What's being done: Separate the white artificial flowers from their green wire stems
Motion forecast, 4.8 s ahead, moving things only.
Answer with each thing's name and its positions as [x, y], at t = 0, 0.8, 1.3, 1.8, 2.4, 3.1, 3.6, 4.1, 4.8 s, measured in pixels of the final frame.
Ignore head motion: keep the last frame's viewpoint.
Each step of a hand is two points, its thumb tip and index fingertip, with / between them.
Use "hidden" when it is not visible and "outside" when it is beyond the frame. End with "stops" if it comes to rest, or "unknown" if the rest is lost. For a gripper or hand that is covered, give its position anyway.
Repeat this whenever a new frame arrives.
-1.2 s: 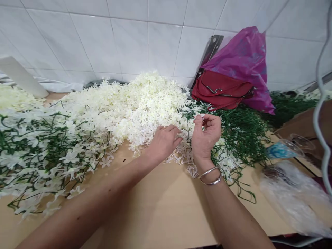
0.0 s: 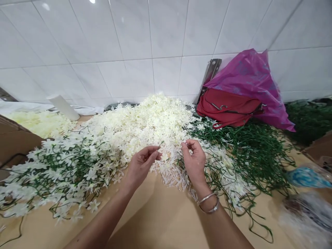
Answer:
green wire stem: [157, 149] [144, 179] [145, 180] [145, 182] [146, 186] [137, 189] [138, 188] [137, 189] [137, 190]
white artificial flower: [184, 142] [154, 176] [154, 182] [153, 185] [153, 188] [152, 190] [152, 189] [152, 186] [152, 186]
left hand: [159, 151]/[159, 148] [144, 180]/[146, 184] [145, 182]/[146, 184] [146, 185]/[146, 186] [148, 188]/[150, 190] stops
right hand: [183, 143]/[184, 144] [151, 174]/[153, 175] [151, 180]/[153, 181] [150, 183]/[152, 184] [150, 186]/[152, 185] [148, 188]/[152, 188] [147, 185]/[153, 187] stops

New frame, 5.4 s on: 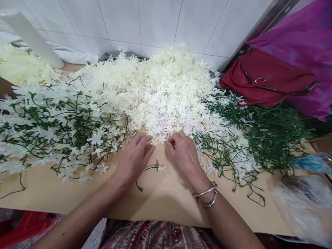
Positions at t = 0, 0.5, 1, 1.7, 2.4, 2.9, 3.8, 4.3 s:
green wire stem: [144, 170] [144, 170] [144, 170] [144, 170] [144, 170] [144, 170] [152, 169] [150, 172]
white artificial flower: [161, 168] [161, 168] [161, 168] [161, 168] [161, 168] [161, 168] [167, 179] [166, 186]
white artificial flower: [155, 140] [157, 143] [157, 140] [164, 141] [165, 143] [174, 139] [163, 154] [160, 156]
left hand: [153, 145]/[153, 140] [155, 146]/[155, 147] [156, 140]/[154, 136] [161, 147]/[161, 144] [162, 149]/[163, 148] [150, 180]/[154, 175] [156, 154]/[157, 155] [157, 156]/[158, 158]
right hand: [169, 141]/[168, 145] [171, 142]/[171, 143] [169, 144]/[170, 146] [165, 146]/[170, 146] [167, 145]/[167, 145] [178, 139]/[180, 139] [163, 151]/[164, 153] [160, 154]/[162, 154]

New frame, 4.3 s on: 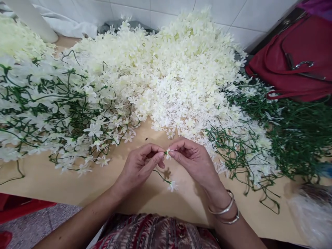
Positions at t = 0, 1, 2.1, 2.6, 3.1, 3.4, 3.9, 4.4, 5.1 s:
green wire stem: [156, 171] [156, 171] [146, 184] hidden hidden hidden hidden hidden hidden
white artificial flower: [173, 186] [170, 181] [163, 193] hidden hidden hidden hidden hidden hidden
white artificial flower: [168, 154] [167, 152] [161, 161] hidden hidden hidden hidden hidden hidden
left hand: [164, 154]/[165, 156] [161, 152]/[163, 153] [156, 161]/[156, 164] unknown
right hand: [168, 151]/[170, 152] [171, 150]/[169, 142] [195, 140]/[192, 138] [187, 144]/[183, 150] [192, 141]/[186, 143] [208, 136]/[204, 137] [193, 131]/[191, 129] [181, 139]/[178, 141] [178, 138]/[181, 144]

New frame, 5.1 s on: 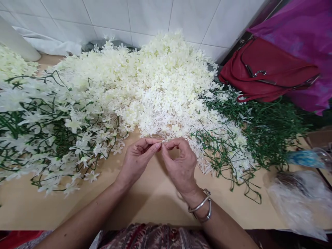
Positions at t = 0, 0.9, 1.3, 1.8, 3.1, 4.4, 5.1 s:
white artificial flower: [162, 142] [164, 143] [173, 143] [177, 165] [163, 149] [158, 153] [160, 154]
green wire stem: hidden hidden hidden [213, 144] [147, 166] [152, 169] [150, 170]
left hand: [163, 144]/[162, 144] [160, 147]/[160, 146] [162, 136]/[161, 132] [200, 131]/[201, 137] [154, 151]/[157, 151] [156, 155]/[158, 158] [156, 155]/[158, 158]
right hand: [164, 145]/[167, 150] [164, 143]/[165, 142] [174, 147]/[170, 150] [180, 164]/[175, 169] [162, 147]/[163, 147] [158, 154]/[162, 154] [160, 154]/[163, 154]

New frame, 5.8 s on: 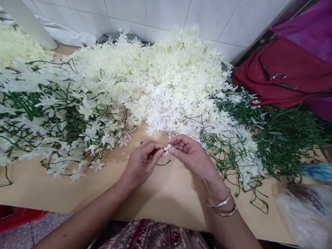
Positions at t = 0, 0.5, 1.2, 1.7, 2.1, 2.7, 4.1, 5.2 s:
white artificial flower: [167, 149] [166, 149] [169, 151] [167, 164] stops
green wire stem: [159, 165] [158, 163] [160, 167] [150, 166] stops
white artificial flower: hidden hidden hidden hidden hidden [198, 137] [159, 128] [171, 135]
left hand: [162, 151]/[165, 151] [161, 149]/[163, 154] [162, 152]/[166, 152] [162, 139]/[167, 134] [171, 126]/[173, 125] [168, 132]/[166, 128] [161, 127]/[158, 125] [169, 138]/[171, 136]
right hand: [168, 150]/[169, 144] [165, 149]/[168, 150] [174, 148]/[174, 145] [190, 130]/[184, 131] [205, 132]/[199, 134] [202, 138]/[197, 132] [169, 142]/[165, 144] [171, 139]/[178, 132]

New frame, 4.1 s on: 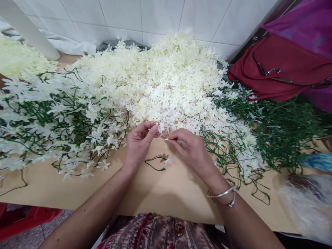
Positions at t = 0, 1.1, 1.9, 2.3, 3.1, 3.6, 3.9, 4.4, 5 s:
green wire stem: [148, 162] [148, 162] [148, 162] [148, 162] [148, 162] [148, 162] [148, 162] [156, 166] [157, 161]
white artificial flower: [159, 127] [171, 133] [168, 130] [167, 130] [172, 128] [174, 132] [174, 131] [187, 130] [169, 145]
left hand: [161, 126]/[158, 125] [170, 136]/[171, 134] [169, 131]/[166, 130] [171, 132]/[167, 131] [169, 132]/[168, 131] [169, 136]/[172, 134] [167, 133]/[171, 131] [159, 173]/[159, 171] [162, 144]/[160, 148]
right hand: [169, 139]/[166, 142] [171, 136]/[177, 130] [173, 133]/[170, 137] [172, 133]/[168, 136] [170, 133]/[173, 126] [175, 134]/[176, 135] [176, 133]/[179, 135] [184, 129]/[189, 129] [169, 143]/[170, 144]

